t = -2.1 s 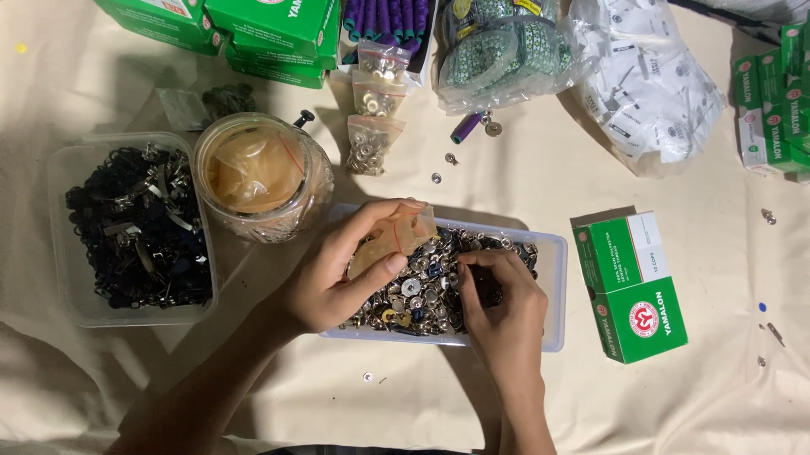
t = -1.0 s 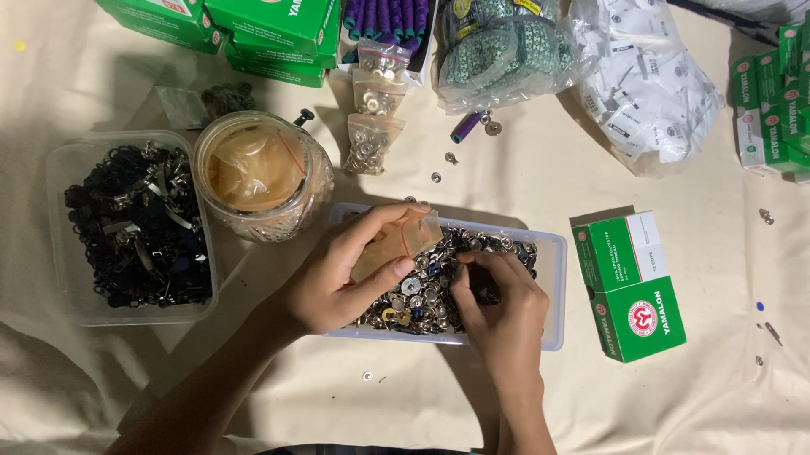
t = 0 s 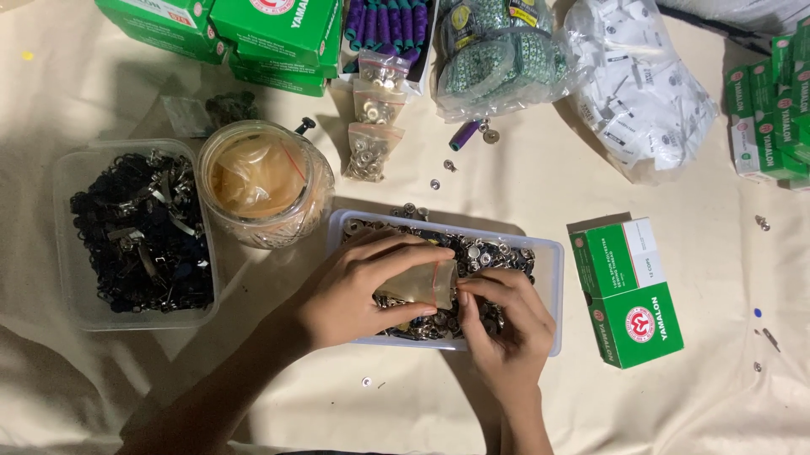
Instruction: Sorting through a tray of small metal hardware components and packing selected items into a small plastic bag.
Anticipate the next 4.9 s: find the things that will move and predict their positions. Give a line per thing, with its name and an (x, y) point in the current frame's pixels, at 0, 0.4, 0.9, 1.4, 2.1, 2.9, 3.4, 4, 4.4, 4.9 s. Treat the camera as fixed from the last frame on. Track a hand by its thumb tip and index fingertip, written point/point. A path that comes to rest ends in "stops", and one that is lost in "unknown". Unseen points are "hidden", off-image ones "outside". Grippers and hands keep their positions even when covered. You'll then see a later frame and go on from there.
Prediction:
small clear zip bag: (418, 282) (419, 281) (401, 231) (419, 228) (429, 275) (428, 280) (426, 279) (425, 283) (423, 291) (426, 291)
left hand: (434, 307)/(448, 254) (436, 305)/(449, 255) (394, 245)/(410, 213) (417, 241)/(426, 216) (421, 268)/(447, 257) (437, 269)/(439, 271) (439, 271)/(441, 266) (448, 282)/(427, 277) (431, 275)/(437, 270) (433, 274)/(440, 271)
right hand: (464, 291)/(462, 286) (459, 297)/(459, 290) (498, 273)/(508, 240) (488, 293)/(484, 252) (461, 265)/(461, 251) (484, 268)/(471, 258) (480, 262)/(477, 256) (492, 261)/(494, 249) (532, 258)/(513, 261) (467, 277)/(461, 259)

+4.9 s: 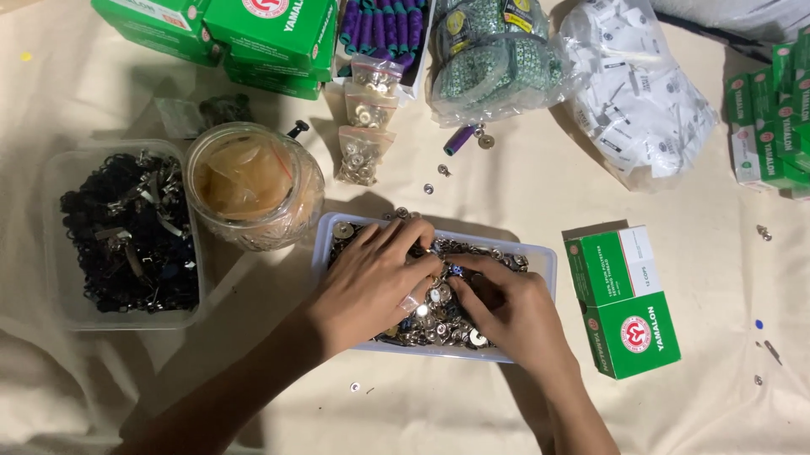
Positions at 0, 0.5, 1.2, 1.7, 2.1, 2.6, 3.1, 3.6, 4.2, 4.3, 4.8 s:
small silver snap fastener: hidden hidden hidden hidden (442, 291) (437, 292) (445, 288) (450, 293) (460, 292) (458, 294) (481, 282)
left hand: (421, 279)/(428, 277) (433, 291)/(432, 273) (427, 284)/(429, 281) (420, 276)/(427, 273) (432, 297)/(430, 293) (430, 299)/(428, 294) (438, 289)/(439, 282) (445, 296)/(438, 286) (446, 300)/(446, 273) (446, 303)/(438, 287) (446, 322)/(439, 283)
right hand: (455, 283)/(449, 265) (461, 282)/(452, 272) (456, 287)/(447, 279) (463, 285)/(460, 281) (451, 307)/(453, 293) (452, 305)/(448, 293) (452, 301)/(452, 293) (455, 301)/(452, 292) (469, 297)/(468, 293) (469, 300)/(468, 296) (451, 305)/(461, 292)

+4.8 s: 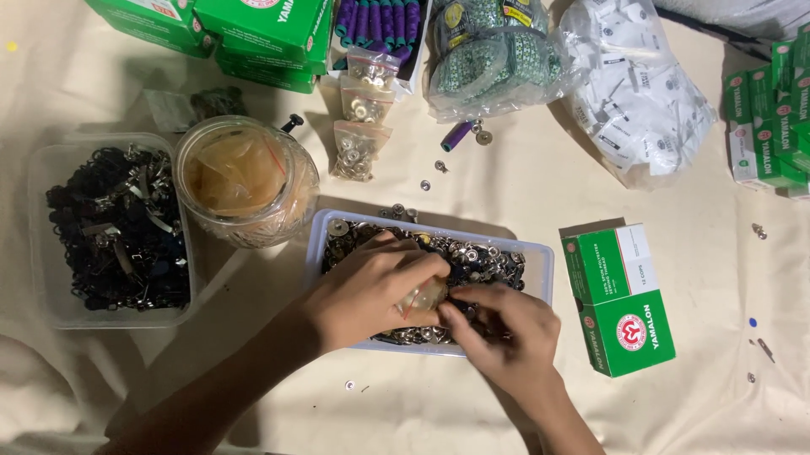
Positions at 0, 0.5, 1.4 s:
small clear zip bag: (423, 298) (429, 279) (427, 287)
small silver snap fastener: (478, 280) (500, 268) hidden
left hand: (443, 320)/(436, 282) (446, 301)/(446, 258) (453, 325)/(451, 263)
right hand: (448, 304)/(459, 291) (494, 275)/(486, 246) (461, 305)/(473, 255)

